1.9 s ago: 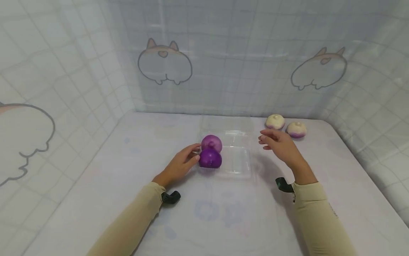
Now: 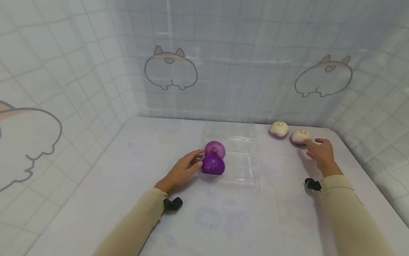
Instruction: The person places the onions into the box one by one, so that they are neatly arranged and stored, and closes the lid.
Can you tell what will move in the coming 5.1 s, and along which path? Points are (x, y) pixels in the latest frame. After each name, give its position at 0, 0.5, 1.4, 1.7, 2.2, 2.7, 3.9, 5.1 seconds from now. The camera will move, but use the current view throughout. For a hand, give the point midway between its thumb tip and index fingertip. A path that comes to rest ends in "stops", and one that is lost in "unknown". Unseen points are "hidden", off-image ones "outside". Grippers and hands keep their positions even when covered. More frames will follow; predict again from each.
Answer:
white onion with purple base: (301, 137) (301, 137) (305, 138) (301, 138) (291, 139) (283, 139) (273, 140) (263, 141)
right hand: (309, 140) (306, 135) (308, 138) (303, 138) (294, 138) (285, 136) (274, 135) (263, 138)

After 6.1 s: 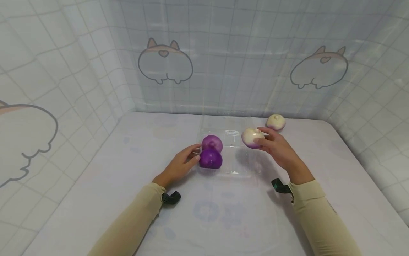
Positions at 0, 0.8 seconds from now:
white onion with purple base: (252, 138) (242, 141)
right hand: (252, 134) (239, 138)

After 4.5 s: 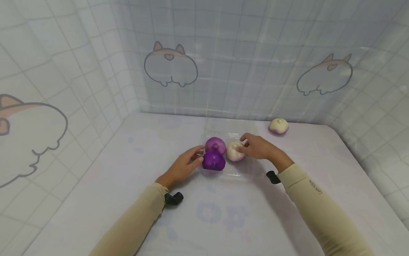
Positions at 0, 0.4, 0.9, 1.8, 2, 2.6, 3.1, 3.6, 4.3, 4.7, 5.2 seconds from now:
right hand: (234, 146) (234, 145) (234, 144) (244, 137) (248, 135) (263, 130) (271, 129) (283, 132) (285, 127) (280, 124) (281, 123)

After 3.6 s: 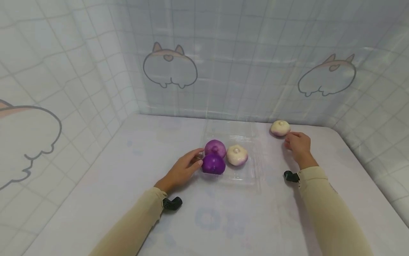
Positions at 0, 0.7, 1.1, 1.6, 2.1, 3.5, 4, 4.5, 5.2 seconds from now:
white onion with purple base: (280, 128) (280, 128) (280, 128) (280, 128) (280, 127) (277, 132) (275, 133) (271, 136) (261, 140)
right hand: (284, 134) (287, 129) (282, 125) (282, 125) (282, 125) (279, 132) (276, 132) (273, 133) (260, 138)

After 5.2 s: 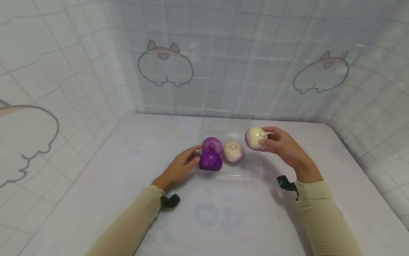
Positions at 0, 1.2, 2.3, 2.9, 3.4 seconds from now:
white onion with purple base: (256, 139) (239, 160) (234, 165) stops
right hand: (256, 136) (235, 158) (229, 164) stops

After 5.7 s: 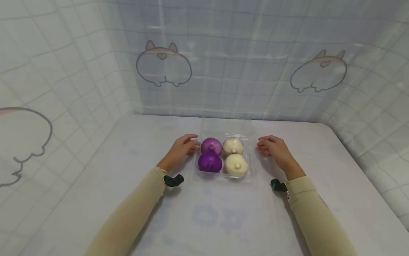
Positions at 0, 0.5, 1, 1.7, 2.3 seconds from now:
left hand: (191, 139) (193, 131) (195, 130) stops
right hand: (256, 140) (252, 135) (248, 133) stops

